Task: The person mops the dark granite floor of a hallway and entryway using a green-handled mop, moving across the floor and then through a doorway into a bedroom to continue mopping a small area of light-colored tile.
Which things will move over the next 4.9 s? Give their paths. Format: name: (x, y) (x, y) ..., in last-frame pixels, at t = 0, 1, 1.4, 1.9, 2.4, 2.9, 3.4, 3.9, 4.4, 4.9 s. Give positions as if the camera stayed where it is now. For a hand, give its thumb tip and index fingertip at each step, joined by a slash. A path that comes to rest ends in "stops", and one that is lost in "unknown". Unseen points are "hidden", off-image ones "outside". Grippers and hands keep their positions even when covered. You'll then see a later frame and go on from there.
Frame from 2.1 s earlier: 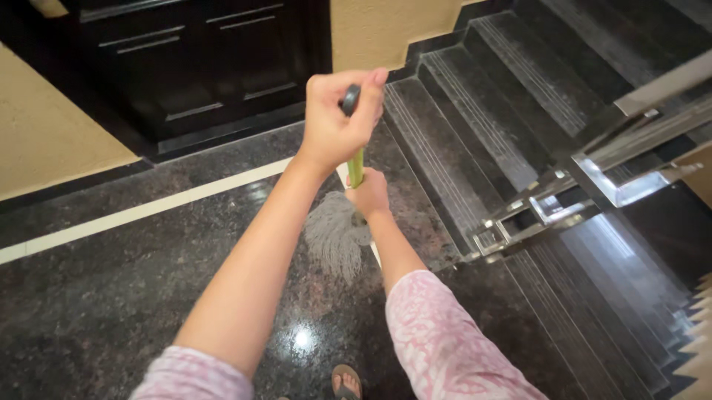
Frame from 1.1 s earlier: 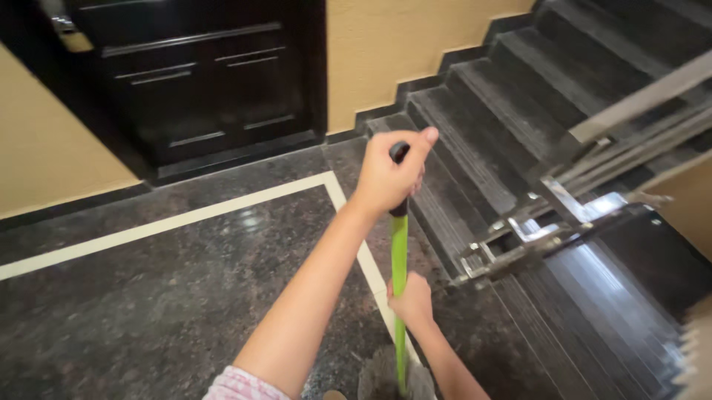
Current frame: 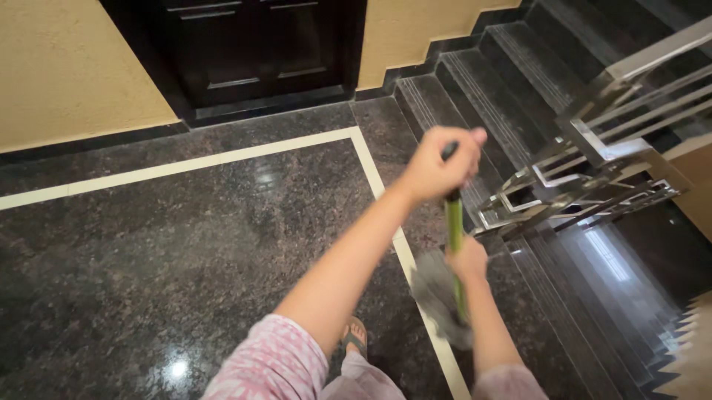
green-handled string mop: (455, 244) (188, 348) outside outside (482, 391) outside outside outside outside outside
left hand: (478, 137)/(467, 167) (108, 276)/(101, 316) outside outside (442, 363)/(446, 379) (335, 376)/outside outside outside outside outside
right hand: (448, 252)/(456, 248) (223, 330)/(223, 330) (128, 399)/outside (269, 365)/(267, 361) (473, 367)/(471, 365) (409, 395)/(403, 388) outside outside outside outside

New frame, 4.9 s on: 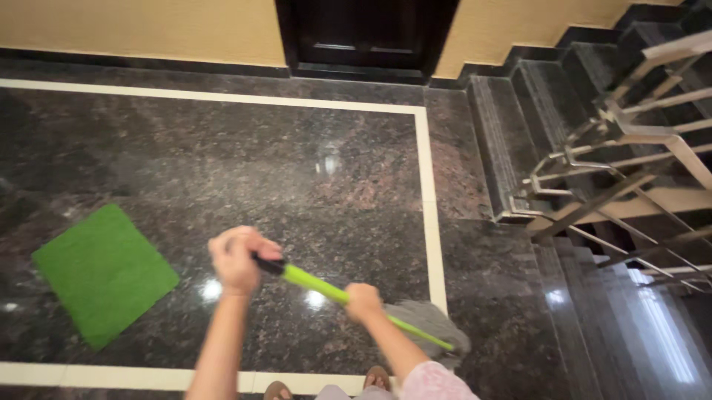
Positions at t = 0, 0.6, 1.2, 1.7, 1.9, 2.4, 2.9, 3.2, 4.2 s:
green-handled string mop: (344, 297) (457, 300) (188, 284) (39, 339) (74, 334) (344, 322) (446, 339) (378, 338) outside
left hand: (245, 234)/(257, 244) (425, 185)/(417, 215) (31, 167)/(34, 217) outside outside (223, 229)/(239, 245) (390, 227)/(392, 255) (295, 219)/(296, 251) outside
right hand: (351, 305)/(351, 303) (450, 310)/(449, 307) (224, 291)/(224, 289) (103, 347)/(102, 341) (136, 347)/(130, 342) (354, 334)/(357, 329) (450, 353)/(446, 350) (393, 348)/(387, 346) (78, 364)/(74, 362)

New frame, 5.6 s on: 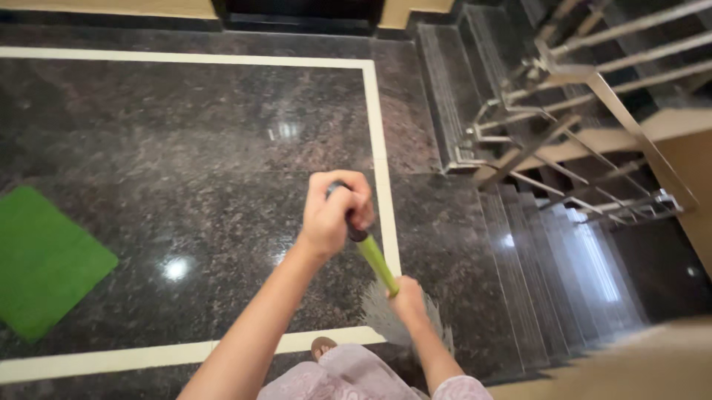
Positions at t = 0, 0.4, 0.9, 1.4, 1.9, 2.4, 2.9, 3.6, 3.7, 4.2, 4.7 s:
green-handled string mop: (392, 287) (458, 267) (447, 298) (395, 334) (368, 286) (408, 276) (370, 257) (332, 258) (333, 260) (347, 261) (376, 292)
left hand: (353, 198)/(354, 209) (452, 306)/(450, 300) (450, 273)/(442, 272) (441, 312)/(432, 318) (471, 211)/(445, 224) (475, 247)/(461, 254) (470, 215)/(441, 222) (385, 230)/(367, 231) (388, 236)/(370, 237) (433, 218)/(412, 217) (515, 279)/(489, 280)
right hand: (389, 290)/(390, 287) (445, 271)/(447, 261) (441, 303)/(441, 299) (401, 335)/(404, 331) (373, 293)/(372, 290) (396, 284)/(410, 278) (375, 263)/(380, 260) (354, 266)/(361, 262) (352, 265)/(361, 263) (363, 270)/(367, 261) (372, 285)/(375, 281)

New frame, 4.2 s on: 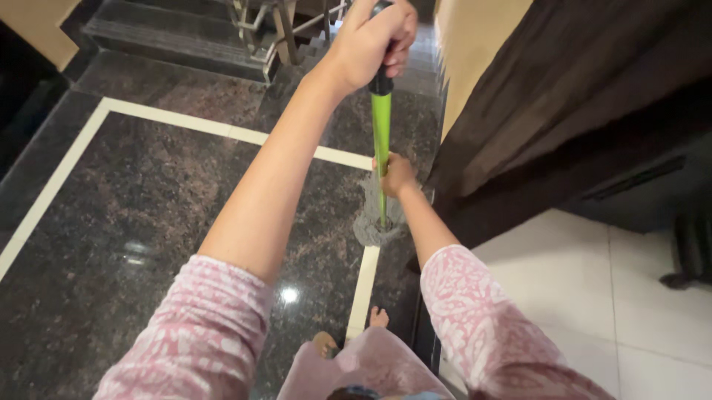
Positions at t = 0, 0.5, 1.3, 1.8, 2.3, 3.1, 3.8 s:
green-handled string mop: (382, 162) (420, 142) (302, 247) (321, 186) (382, 117) (450, 115) (500, 221)
left hand: (408, 18)/(395, 42) outside (311, 128)/(317, 135) (222, 166)/(230, 165) (320, 89)/(323, 98) (452, 54)/(453, 67) (512, 190)/(519, 195)
right hand: (382, 172)/(375, 164) (399, 165)/(397, 161) (285, 272)/(283, 267) (315, 210)/(305, 210) (391, 150)/(377, 139) (430, 143)/(425, 130) (448, 225)/(446, 217)

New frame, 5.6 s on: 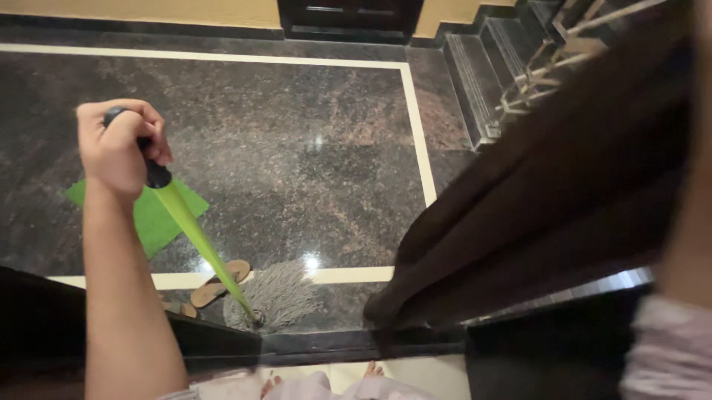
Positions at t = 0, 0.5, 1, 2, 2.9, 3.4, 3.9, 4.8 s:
green-handled string mop: (208, 253) (253, 261) (237, 276) (185, 265) (370, 293) (363, 336) outside outside
left hand: (141, 128)/(162, 143) (154, 148)/(177, 163) (119, 184)/(137, 193) (77, 141)/(110, 179) (301, 237)/(324, 249) (322, 240)/(328, 290) (45, 321)/(43, 356) outside

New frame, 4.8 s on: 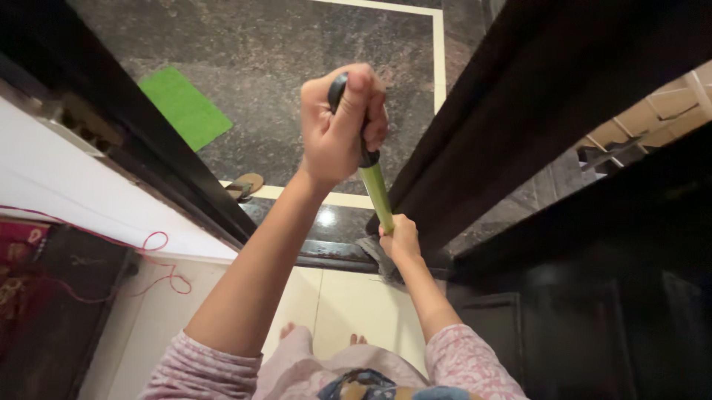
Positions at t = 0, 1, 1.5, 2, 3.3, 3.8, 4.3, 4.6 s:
green-handled string mop: (387, 226) (213, 264) (159, 269) (363, 294) (202, 313) (363, 307) (290, 317) (192, 311)
left hand: (356, 73)/(370, 114) outside/(48, 208) outside (248, 226)/(276, 234) outside (228, 297)/(262, 288) (166, 265)/(180, 292) (71, 289)/(78, 310)
right hand: (386, 233)/(382, 230) (257, 258)/(254, 259) (202, 266)/(199, 265) (375, 299)/(370, 296) (222, 316)/(215, 311) (370, 302)/(364, 298) (312, 313)/(310, 307) (229, 296)/(229, 298)

